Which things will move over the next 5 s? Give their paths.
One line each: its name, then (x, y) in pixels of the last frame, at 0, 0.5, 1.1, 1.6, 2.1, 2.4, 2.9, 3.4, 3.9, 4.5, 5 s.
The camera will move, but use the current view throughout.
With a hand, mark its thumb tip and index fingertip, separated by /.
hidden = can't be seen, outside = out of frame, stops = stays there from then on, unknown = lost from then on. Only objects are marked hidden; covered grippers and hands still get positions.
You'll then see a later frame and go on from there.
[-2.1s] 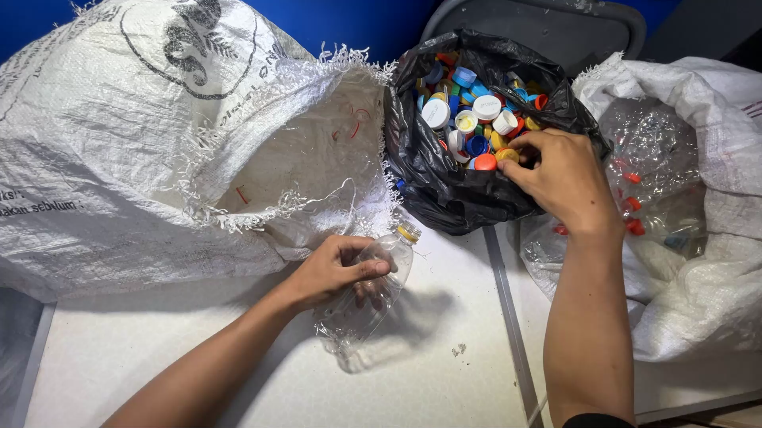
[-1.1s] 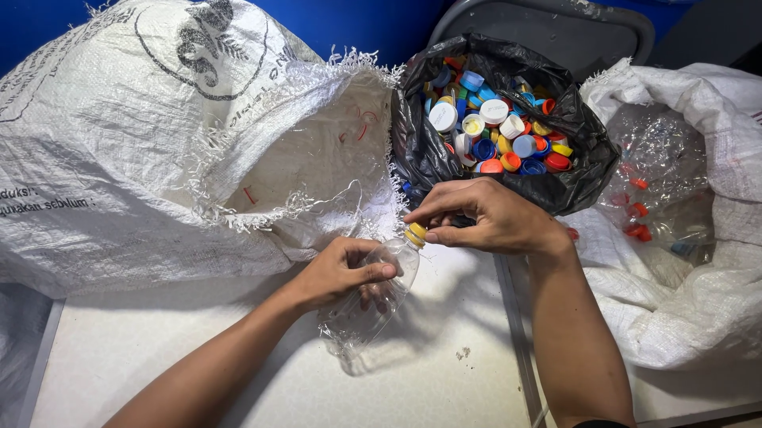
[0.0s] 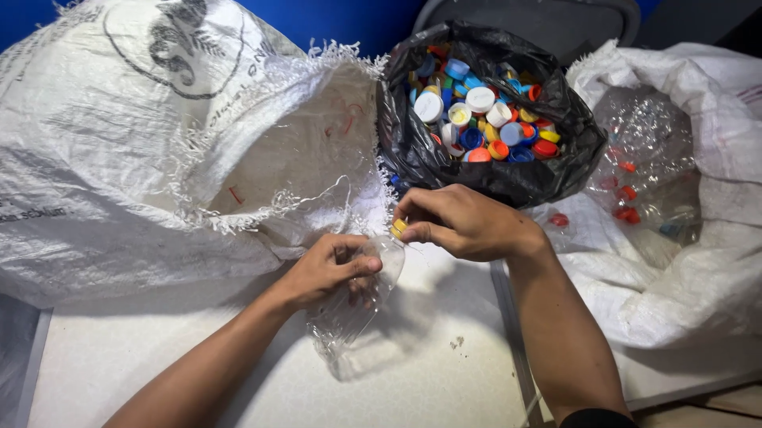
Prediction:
clear plastic bottle with yellow neck ring: (355, 300) (663, 214) (650, 237) (633, 265) stops
yellow bottle cap: (399, 227) outside (682, 257) (595, 254) stops
clear plastic bottle with red neck ring: hidden hidden hidden hidden (327, 143) (372, 186) (357, 280) (349, 276) (346, 279) (350, 293) (348, 297)
left hand: (378, 263)/(382, 271) (352, 229)/(388, 234) (366, 243)/(387, 248) (369, 248)/(383, 250) (366, 244)/(382, 249) (328, 218)/(379, 227) (368, 258)/(381, 250) (351, 242)/(359, 237) (365, 241)/(381, 242) (372, 263)/(384, 259) (374, 266)/(377, 271)
right hand: (400, 237)/(399, 223) (740, 309)/(752, 296) (595, 224)/(610, 210) (345, 163)/(345, 142) (329, 153)/(343, 123) (416, 174)/(422, 157) (399, 211)/(400, 196) (445, 145)/(448, 126) (427, 137)/(421, 103) (431, 126)/(425, 100) (451, 119)/(451, 110)

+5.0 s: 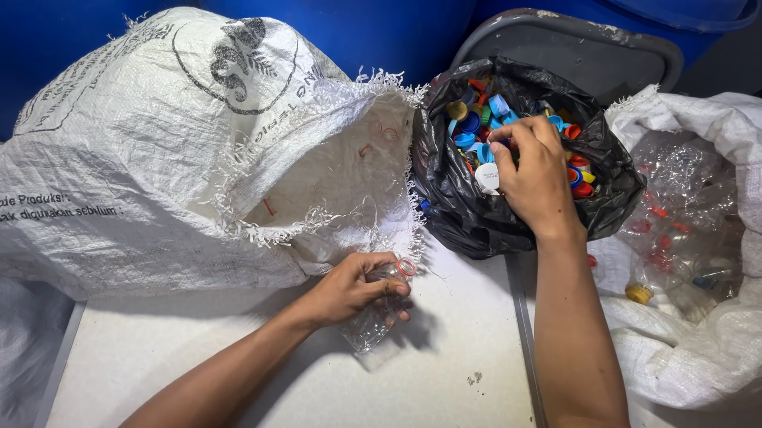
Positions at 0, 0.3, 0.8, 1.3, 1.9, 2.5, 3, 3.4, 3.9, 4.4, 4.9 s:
clear plastic bottle with red neck ring: (376, 311) (378, 299) (378, 293) stops
left hand: (404, 283)/(406, 288) (401, 269)/(411, 263) (393, 257)/(405, 248) (399, 269)/(413, 253) stops
right hand: (493, 144)/(493, 136) (485, 152)/(491, 129) (478, 157)/(477, 138) (484, 161)/(471, 136) (531, 119)/(534, 122) (528, 146)/(527, 142) (542, 154)/(550, 113) (544, 164)/(547, 151) (500, 154)/(514, 126) (490, 162)/(480, 141) (487, 159)/(489, 130)

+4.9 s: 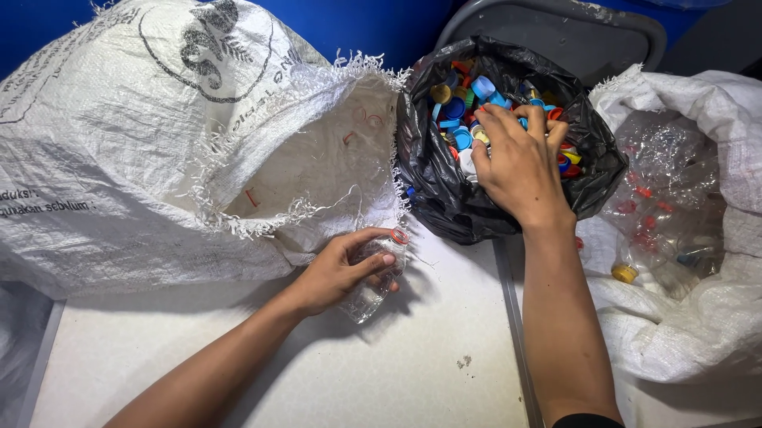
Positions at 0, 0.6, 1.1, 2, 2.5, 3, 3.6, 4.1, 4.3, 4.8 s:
clear plastic bottle with red neck ring: (370, 279) (372, 280) (371, 278) (371, 284) (368, 284) (367, 287) (663, 105) (677, 150) hidden hidden
red bottle cap: hidden (509, 126) (442, 204) (403, 243) (401, 243) (543, 199) outside (652, 160) hidden hidden
left hand: (389, 258)/(402, 240) (390, 259)/(402, 242) (388, 255)/(402, 237) (389, 262)/(404, 244) (387, 259)/(405, 245) (387, 265)/(404, 248) (355, 219)/(404, 233) (359, 220)/(407, 236) (385, 244)/(408, 241) (390, 256)/(400, 251)
right hand: (475, 144)/(477, 115) (511, 125)/(518, 112) (446, 197)/(441, 178) (412, 256)/(389, 230) (409, 257)/(387, 235) (384, 242)/(414, 244) (670, 172)/(677, 152) (636, 169)/(665, 151) (680, 144)/(710, 128) (359, 166)/(353, 151)

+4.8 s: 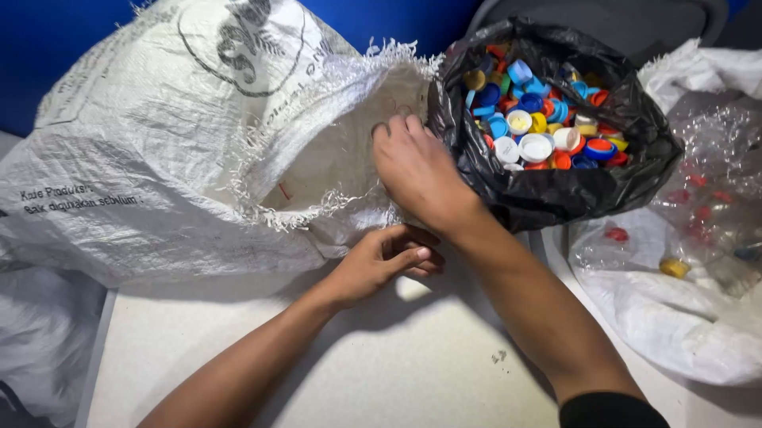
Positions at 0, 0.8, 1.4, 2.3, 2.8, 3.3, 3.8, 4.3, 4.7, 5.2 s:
clear plastic bottle with red neck ring: hidden (420, 229) (418, 248) (415, 259) (405, 265) (405, 268) (405, 267) (405, 270) (407, 270) (487, 239)
orange-red bottle cap: hidden hidden hidden (573, 134) (444, 215) (441, 235) (440, 234) (441, 239) (444, 243) (567, 219)
left hand: (424, 250)/(434, 245) (411, 233)/(431, 238) (410, 241)/(426, 241) (419, 249)/(429, 257) (415, 250)/(425, 251) (414, 252)/(426, 255) (414, 251)/(427, 255) (415, 254)/(428, 258) (417, 255)/(428, 260) (390, 232)/(431, 238)
right hand: (393, 159)/(387, 143) (447, 241)/(455, 228) (623, 154)/(621, 136) (580, 131)/(580, 116) (456, 227)/(460, 215) (448, 251)/(434, 221) (444, 239)/(435, 212) (452, 254)/(435, 227) (446, 259)/(444, 241) (554, 248)/(558, 219)

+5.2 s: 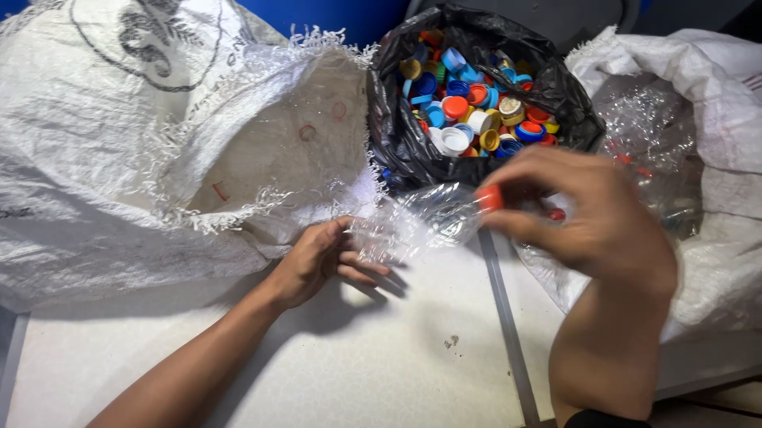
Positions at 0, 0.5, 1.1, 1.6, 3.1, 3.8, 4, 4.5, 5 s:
clear plastic bottle with red neck ring: (417, 224) (681, 122) (622, 118) stops
orange-red bottle cap: (489, 199) (733, 138) (619, 158) stops
left hand: (331, 225)/(377, 229) (329, 218)/(381, 232) (329, 216)/(378, 229) (365, 244)/(379, 244) (358, 240)/(368, 235) (362, 243)/(371, 247) stops
right hand: (486, 228)/(489, 200) (715, 150)/(740, 133) (669, 142)/(680, 138) (345, 179)/(346, 148) (533, 124)/(557, 107) (506, 145)/(510, 114) (518, 128)/(511, 100) (526, 121)/(526, 110) (514, 143)/(527, 117)

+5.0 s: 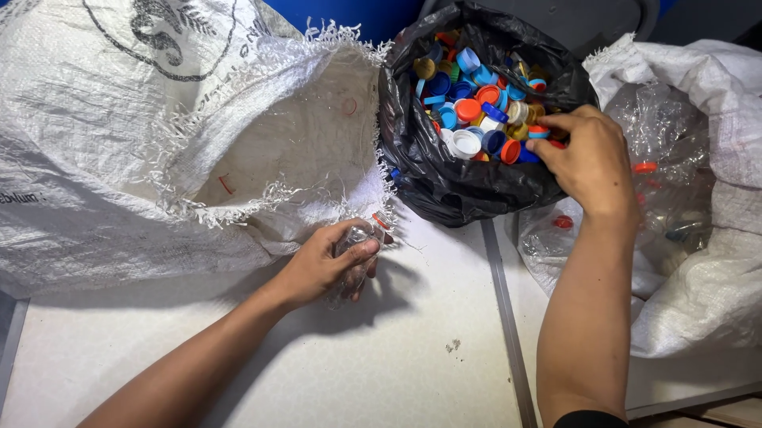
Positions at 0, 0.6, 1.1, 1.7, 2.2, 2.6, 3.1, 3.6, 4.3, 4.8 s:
orange-red bottle cap: hidden hidden (536, 113) (415, 182) (373, 215) (373, 215) (376, 217) (373, 214) (371, 213) hidden
left hand: (374, 243)/(382, 248) (375, 242)/(381, 251) (376, 243)/(381, 251) (364, 232)/(378, 231) (361, 232)/(376, 232) (359, 231)/(374, 235) (363, 234)/(379, 237) (360, 231)/(376, 233) (359, 232)/(370, 243) (360, 229)/(373, 243)
right hand: (531, 146)/(545, 120) (539, 123)/(543, 121) (539, 121)/(548, 111) (422, 195)/(427, 178) (385, 226)/(371, 201) (384, 226)/(366, 204) (375, 202)/(375, 205) (377, 230)/(366, 208) (365, 222)/(377, 218) (356, 206)/(378, 221)

